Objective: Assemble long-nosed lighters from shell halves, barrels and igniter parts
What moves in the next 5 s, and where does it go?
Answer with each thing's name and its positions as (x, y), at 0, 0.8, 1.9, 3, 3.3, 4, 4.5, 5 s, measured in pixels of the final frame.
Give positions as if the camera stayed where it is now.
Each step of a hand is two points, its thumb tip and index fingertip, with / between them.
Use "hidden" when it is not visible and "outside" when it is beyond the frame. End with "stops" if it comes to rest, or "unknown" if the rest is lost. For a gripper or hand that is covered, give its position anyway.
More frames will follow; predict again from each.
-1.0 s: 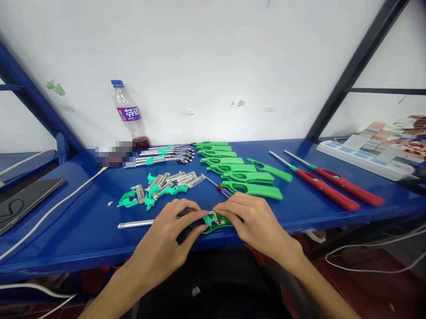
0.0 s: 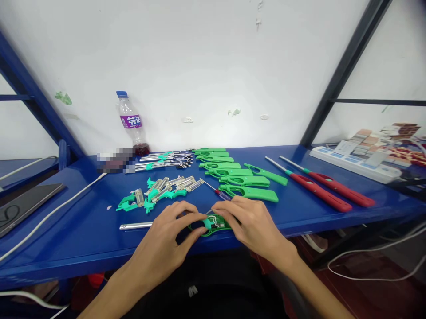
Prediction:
left hand: (202, 226)/(209, 218) (203, 228)/(208, 222) (201, 228)/(205, 226) (201, 229)/(202, 227) (201, 228)/(204, 225) (200, 224)/(200, 219) (192, 217)/(196, 224) (184, 223)/(194, 227)
right hand: (219, 211)/(213, 210) (223, 209)/(219, 213) (216, 210)/(212, 217) (209, 204)/(206, 208) (208, 206)/(208, 212) (210, 216)/(205, 218) stops

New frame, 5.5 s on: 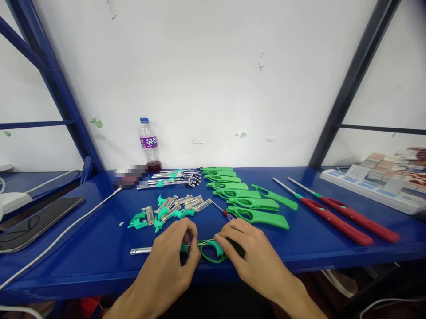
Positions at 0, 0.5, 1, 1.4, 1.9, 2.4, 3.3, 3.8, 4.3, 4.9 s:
small clear lighter gas tank with valve: (204, 205) (204, 205) (204, 205) (204, 205) (202, 207) (223, 188) (222, 191) (218, 194) (216, 195) (212, 195)
left hand: (195, 236)/(197, 242) (199, 235)/(201, 242) (199, 239)/(205, 244) (179, 224)/(189, 217) (179, 204)/(182, 198) (181, 207)/(185, 212) (179, 209)/(183, 214) (180, 207)/(183, 211) (181, 211)/(184, 213) (184, 202)/(185, 206)
right hand: (218, 237)/(215, 247) (218, 233)/(222, 252) (222, 227)/(220, 243) (223, 214)/(219, 216) (205, 205)/(205, 203) (222, 192)/(221, 190) (222, 195)/(221, 193) (218, 200)/(217, 197) (221, 198)/(217, 197) (218, 199)/(213, 196)

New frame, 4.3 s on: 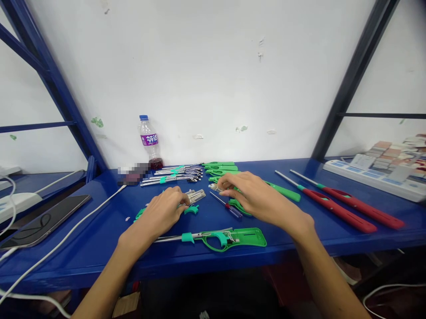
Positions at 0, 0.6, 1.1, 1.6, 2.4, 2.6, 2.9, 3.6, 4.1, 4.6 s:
small clear lighter gas tank with valve: (218, 188) (214, 188) (214, 195) (213, 186) (213, 188) (213, 189) (209, 191) (203, 194) (203, 194) (233, 190)
left hand: (184, 205)/(187, 207) (187, 196)/(189, 201) (197, 189)/(202, 195) (194, 186)/(204, 187) (202, 183)/(199, 187) (203, 185)/(199, 183) (205, 187)/(200, 182) (202, 193)/(185, 196) (202, 193)/(182, 198) (222, 211)/(222, 212)
right hand: (223, 191)/(219, 190) (220, 192)/(215, 190) (217, 197)/(214, 195) (213, 193)/(212, 188) (211, 192)/(211, 190) (212, 192)/(212, 190) (213, 193)/(214, 195) (212, 195)/(212, 201) (213, 194)/(211, 199) (235, 193)/(229, 189)

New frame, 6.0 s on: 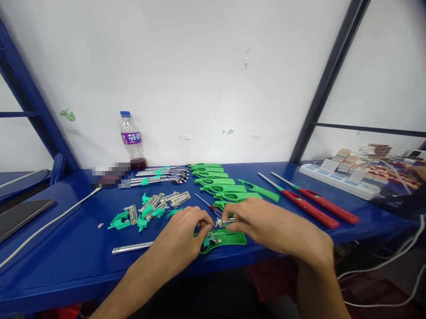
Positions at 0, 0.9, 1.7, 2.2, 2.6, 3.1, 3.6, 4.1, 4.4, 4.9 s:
small clear lighter gas tank with valve: (226, 222) (226, 224) (222, 223) (221, 218) (220, 218) (218, 216) (219, 217) (225, 222) (227, 225) (226, 227)
left hand: (209, 225)/(212, 232) (208, 226)/(212, 233) (197, 229)/(206, 236) (203, 217)/(207, 224) (197, 219)/(206, 228) (201, 214)/(205, 223) (200, 215)/(207, 222) (184, 229)/(188, 233) (196, 232)/(202, 227) (203, 235)/(208, 240)
right hand: (227, 228)/(229, 228) (230, 231)/(225, 229) (229, 226)/(224, 228) (225, 227)/(222, 221) (225, 224)/(221, 223) (219, 224)/(219, 222) (220, 225)/(219, 222) (223, 229)/(224, 227) (226, 232)/(224, 230) (225, 230)/(222, 233)

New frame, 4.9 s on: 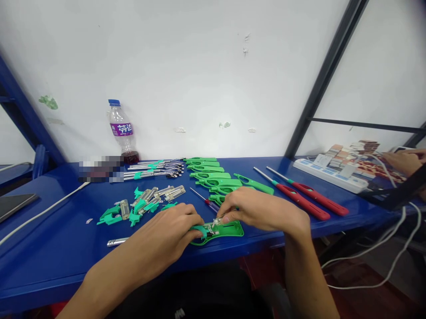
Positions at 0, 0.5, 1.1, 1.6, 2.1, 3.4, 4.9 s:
small clear lighter gas tank with valve: (222, 221) (221, 225) (220, 229) (220, 229) (223, 228) (222, 227) (226, 220)
left hand: (198, 228)/(203, 233) (200, 241)/(201, 235) (199, 240)/(202, 235) (198, 240)/(202, 235) (198, 239)/(204, 234) (199, 238)/(206, 235) (181, 206)/(180, 207)
right hand: (220, 224)/(218, 226) (224, 230)/(223, 228) (229, 227)/(223, 234) (225, 230)/(230, 231) (232, 226)/(230, 230) (230, 229)/(231, 229) (263, 189)/(266, 189)

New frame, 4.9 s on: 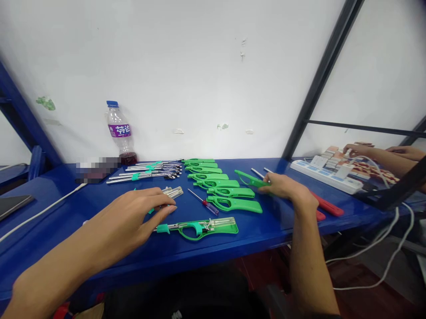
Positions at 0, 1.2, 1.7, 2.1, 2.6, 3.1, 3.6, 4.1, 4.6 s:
green lighter cover shell half: (255, 182) (206, 217) (206, 224) stops
left hand: (178, 207)/(177, 208) (174, 213)/(179, 213) (176, 224)/(178, 227) (176, 225)/(177, 229) (176, 225)/(177, 229) (175, 226)/(178, 228) (174, 225)/(175, 232) (172, 225)/(172, 234) (171, 225)/(171, 235)
right hand: (260, 190)/(263, 190) (219, 230)/(213, 214) (217, 233)/(214, 221) (217, 235)/(216, 224) (216, 233)/(215, 224) (217, 234)/(216, 224) (217, 233)/(217, 227) (218, 235)/(218, 233) (218, 234)/(218, 231)

